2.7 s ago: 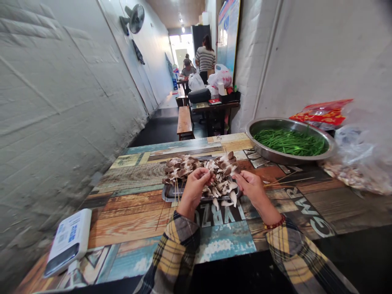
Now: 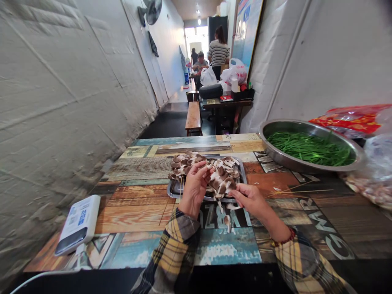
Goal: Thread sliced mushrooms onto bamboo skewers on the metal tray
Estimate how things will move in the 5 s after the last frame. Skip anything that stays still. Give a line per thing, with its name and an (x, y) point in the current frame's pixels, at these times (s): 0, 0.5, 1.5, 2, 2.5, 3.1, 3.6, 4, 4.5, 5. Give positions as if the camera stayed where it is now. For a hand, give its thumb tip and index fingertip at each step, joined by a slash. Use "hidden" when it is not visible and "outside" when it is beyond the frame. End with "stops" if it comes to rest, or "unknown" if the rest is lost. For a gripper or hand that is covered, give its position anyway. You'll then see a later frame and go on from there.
bamboo skewer loaded with mushrooms: (224, 181) (223, 179) (224, 178) (223, 178) (223, 179) (225, 180) (232, 171) (239, 168) (236, 170) (222, 180)
brown and white mushroom slice: hidden hidden hidden hidden hidden hidden hidden hidden (215, 175) (207, 169)
left hand: (210, 168)/(205, 164) (211, 168)/(206, 168) (215, 170)/(209, 164) (215, 170)/(214, 172) (217, 170)/(214, 173) (221, 172)/(218, 177) (208, 165)/(209, 165) (216, 175)/(221, 171) (216, 175)/(216, 176) (209, 167)/(206, 168)
right hand: (231, 191)/(231, 200) (230, 190)/(231, 198) (230, 189)/(229, 195) (230, 189)/(228, 195) (229, 189)/(227, 196) (230, 189)/(230, 198) (238, 182)/(235, 188) (243, 177)/(242, 183) (242, 179)/(240, 185) (231, 190)/(233, 198)

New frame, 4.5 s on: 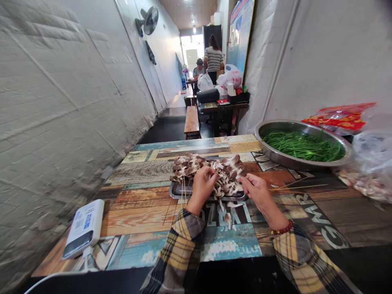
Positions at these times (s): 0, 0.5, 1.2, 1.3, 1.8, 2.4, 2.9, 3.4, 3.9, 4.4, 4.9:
bamboo skewer loaded with mushrooms: (235, 169) (222, 179) stops
brown and white mushroom slice: (215, 175) (207, 169) (208, 168) (209, 169) (210, 166) (208, 167) (210, 167) hidden hidden hidden hidden
left hand: (216, 175)/(216, 176) (208, 168)/(206, 168) (211, 169)/(209, 165) (212, 169)/(211, 166) (208, 168)/(210, 161) (209, 167)/(207, 167) (212, 168)/(207, 169) (213, 169)/(209, 171) (215, 170)/(211, 171) stops
right hand: (240, 177)/(239, 183) (230, 189)/(233, 196) (229, 189)/(232, 197) (229, 189)/(233, 197) (230, 189)/(233, 196) (233, 185)/(233, 193) (229, 189)/(231, 196) stops

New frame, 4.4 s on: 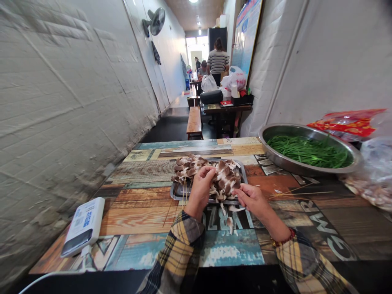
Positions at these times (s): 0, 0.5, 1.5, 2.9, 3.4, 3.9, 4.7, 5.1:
bamboo skewer loaded with mushrooms: (227, 179) (225, 180) (227, 180) (241, 166) (240, 166) (233, 171) (224, 180) (224, 180)
brown and white mushroom slice: hidden hidden hidden hidden (218, 176) (216, 171) (212, 168) (212, 168)
left hand: (217, 170)/(216, 171) (218, 171)/(216, 172) (219, 171)/(218, 171) (225, 191)/(223, 191) (221, 175)/(218, 177) (220, 174)/(216, 170) (213, 170)/(211, 168) (212, 170)/(210, 168)
right hand: (233, 190)/(233, 197) (232, 192)/(233, 199) (234, 190)/(237, 199) (248, 177)/(245, 184) (247, 179)/(245, 187) (241, 183)/(240, 191) (234, 191)/(236, 199) (233, 192)/(235, 199)

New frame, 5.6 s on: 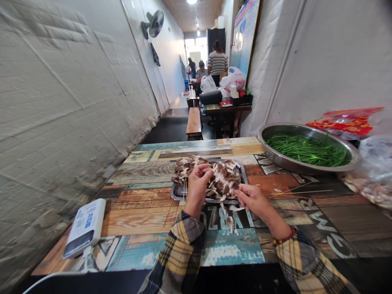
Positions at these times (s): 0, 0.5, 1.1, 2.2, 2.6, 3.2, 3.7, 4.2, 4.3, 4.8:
bamboo skewer loaded with mushrooms: (225, 180) (225, 180) (225, 181) (226, 181) (226, 182) (226, 179) (222, 181) (228, 169) (226, 168) (190, 172)
left hand: (214, 170)/(209, 167) (216, 173)/(212, 167) (216, 171)/(217, 173) (220, 173)/(218, 176) (221, 172)/(219, 176) (219, 170)/(219, 171) (215, 169)/(214, 170) (194, 173)/(197, 169) (178, 180)/(183, 175) (159, 199)/(165, 195)
right hand: (233, 192)/(234, 198) (232, 192)/(236, 199) (233, 191)/(235, 199) (235, 190)/(238, 199) (235, 190)/(238, 199) (234, 189)/(235, 198) (233, 194)/(231, 197) (237, 186)/(237, 189) (234, 186)/(235, 189) (189, 187)/(194, 189)

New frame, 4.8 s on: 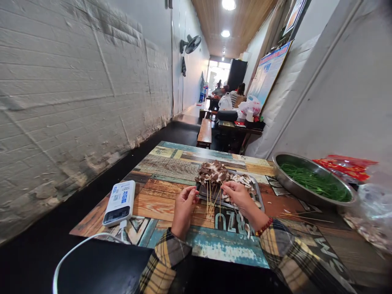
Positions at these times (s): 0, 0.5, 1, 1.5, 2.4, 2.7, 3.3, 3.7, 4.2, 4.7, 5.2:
bamboo skewer loaded with mushrooms: (217, 174) (209, 173) (209, 172) (213, 169) stops
thin bare bamboo skewer: hidden hidden hidden hidden (318, 212) (295, 206) (279, 201) (287, 199) (290, 197) (285, 195) (259, 182)
left hand: (197, 189)/(196, 188) (197, 190)/(197, 189) (197, 189)/(196, 188) (209, 193)/(206, 189) (271, 218)/(266, 218) (264, 206)/(262, 207) (252, 189)/(251, 191) (245, 185)/(244, 189) (233, 177)/(232, 179) (244, 180)/(242, 183) (242, 178)/(237, 177)
right hand: (221, 186)/(222, 189) (211, 191)/(210, 193) (211, 190)/(213, 197) (278, 200)/(271, 203) (290, 211)/(287, 210) (284, 204)/(281, 205) (260, 194)/(256, 195) (269, 195)/(263, 196) (291, 195)/(282, 190) (259, 187)/(255, 182) (264, 185)/(261, 184)

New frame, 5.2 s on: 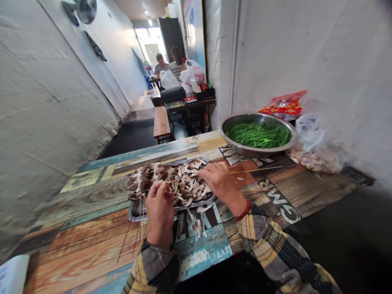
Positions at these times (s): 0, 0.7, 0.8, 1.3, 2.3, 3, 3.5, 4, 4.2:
thin bare bamboo skewer: (195, 176) (219, 163) (222, 162) (233, 198) (232, 199) (222, 204) (214, 205) (212, 206) (210, 207)
small pale mushroom slice: (198, 226) (198, 226) (198, 226) hidden hidden (187, 175) (186, 183) (185, 183) (184, 186)
left hand: (169, 184)/(165, 185) (179, 186)/(177, 190) (184, 186)/(183, 189) (204, 230)/(199, 214) (193, 202)/(197, 202) (187, 178)/(187, 174) (186, 184)/(181, 181) stops
right hand: (202, 175)/(200, 175) (238, 153)/(239, 153) (239, 151)/(240, 154) (235, 154)/(235, 159) (225, 159)/(223, 163) (202, 177)/(199, 180) (194, 189)/(189, 191) (194, 191)/(187, 186) (193, 193)/(185, 189)

